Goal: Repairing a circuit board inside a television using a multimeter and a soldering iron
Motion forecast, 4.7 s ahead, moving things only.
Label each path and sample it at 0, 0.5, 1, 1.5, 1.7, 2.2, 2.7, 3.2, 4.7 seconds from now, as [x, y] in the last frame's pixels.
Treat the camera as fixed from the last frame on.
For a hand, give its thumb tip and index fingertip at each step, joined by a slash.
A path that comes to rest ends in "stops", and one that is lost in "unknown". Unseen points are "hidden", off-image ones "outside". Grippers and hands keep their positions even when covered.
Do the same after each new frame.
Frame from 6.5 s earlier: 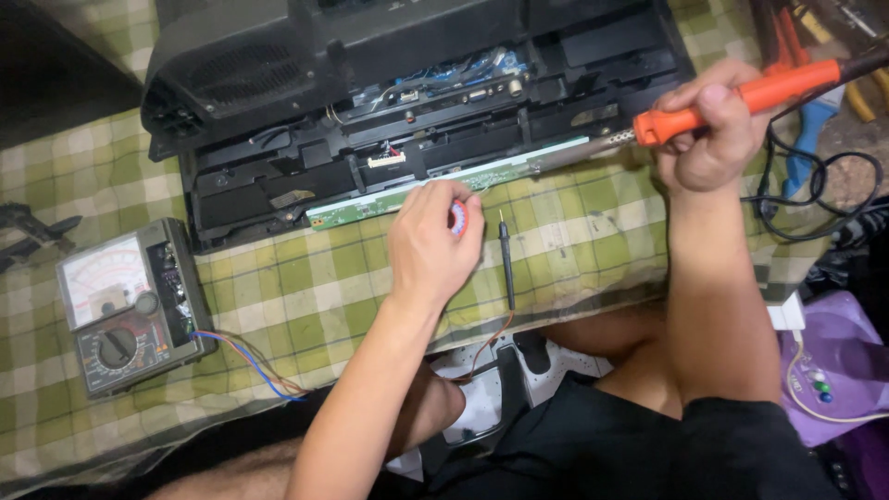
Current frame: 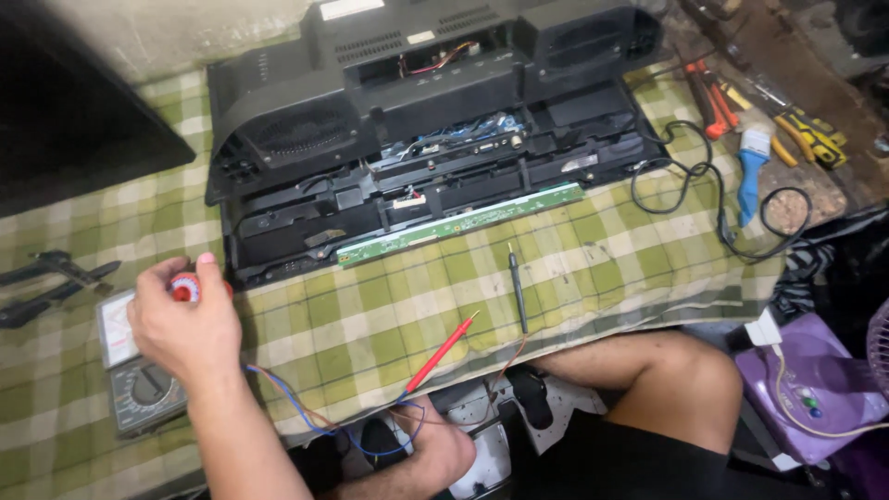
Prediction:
orange-handled soldering iron: hidden hidden outside outside outside outside outside outside [613, 148]
small red solder wire spool: [185, 289] [186, 290] [200, 281] [238, 309] [393, 377] [373, 329] [385, 301] [385, 299] hidden
left hand: [203, 261]/[182, 268] [202, 262]/[182, 260] [208, 254]/[194, 251] [224, 277]/[230, 285] [397, 331]/[399, 338] [381, 300]/[384, 302] [399, 285]/[391, 289] [400, 282]/[392, 286] [444, 230]/[434, 250]

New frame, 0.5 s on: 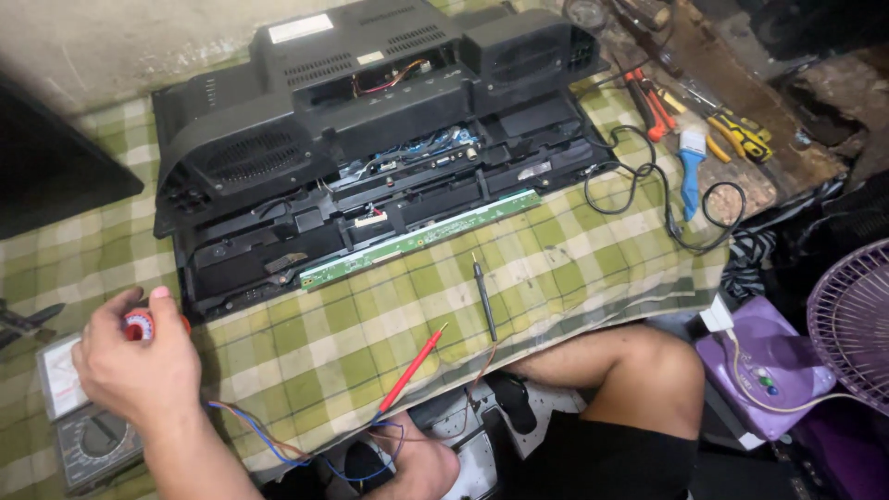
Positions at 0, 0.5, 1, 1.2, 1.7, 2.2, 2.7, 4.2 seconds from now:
orange-handled soldering iron: hidden outside outside outside outside outside outside [562, 156]
small red solder wire spool: [140, 326] [154, 316] [193, 343] [360, 399] [340, 351] [352, 321] [351, 319] hidden
left hand: [157, 296]/[134, 296] [162, 287]/[146, 285] [176, 311]/[184, 319] [361, 353]/[364, 359] [347, 321]/[350, 322] [365, 304]/[358, 308] [366, 301]/[358, 306] [407, 245]/[398, 266]

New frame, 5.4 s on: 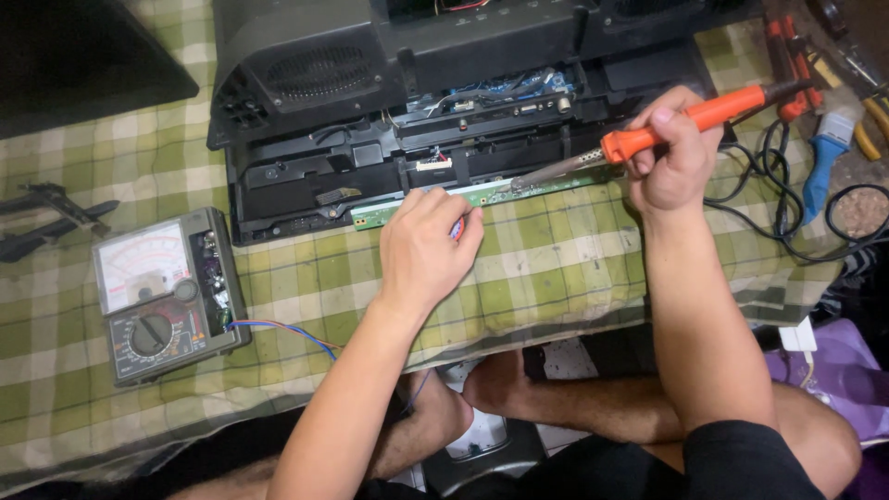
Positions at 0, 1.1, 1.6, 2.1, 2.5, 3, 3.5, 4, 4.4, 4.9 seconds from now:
orange-handled soldering iron: [642, 137] [649, 140] [647, 142] [649, 142] [653, 142] [649, 145] [655, 151] stops
right hand: [659, 110]/[641, 131] [659, 111]/[642, 132] [658, 116]/[643, 132] [657, 114]/[643, 133] [664, 115]/[646, 133] [659, 117]/[643, 133] [666, 124]/[648, 138] [658, 128]/[643, 140] stops

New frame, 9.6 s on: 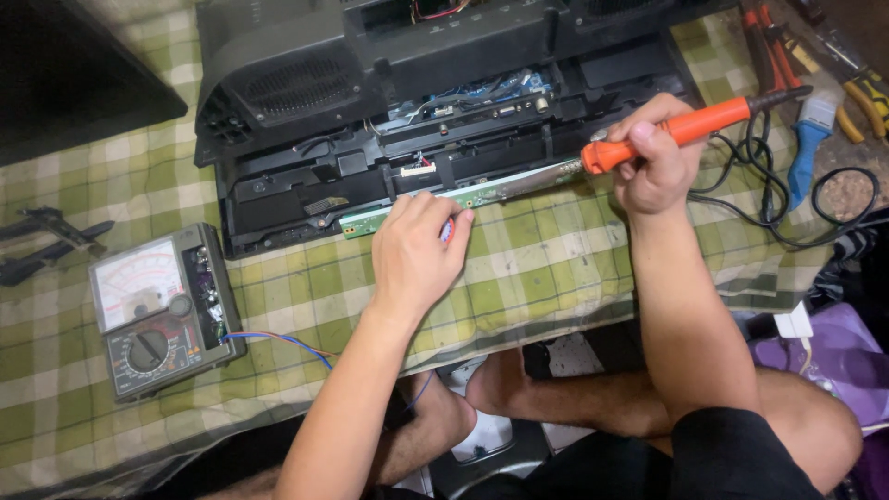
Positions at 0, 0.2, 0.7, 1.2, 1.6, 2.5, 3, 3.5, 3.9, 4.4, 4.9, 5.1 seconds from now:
orange-handled soldering iron: [621, 150] [621, 150] [621, 151] [643, 160] [628, 187] [624, 194] stops
right hand: [637, 125]/[623, 136] [636, 125]/[622, 137] [636, 128]/[623, 136] [680, 150]/[648, 147] [656, 180]/[635, 173] [645, 184]/[625, 178] stops

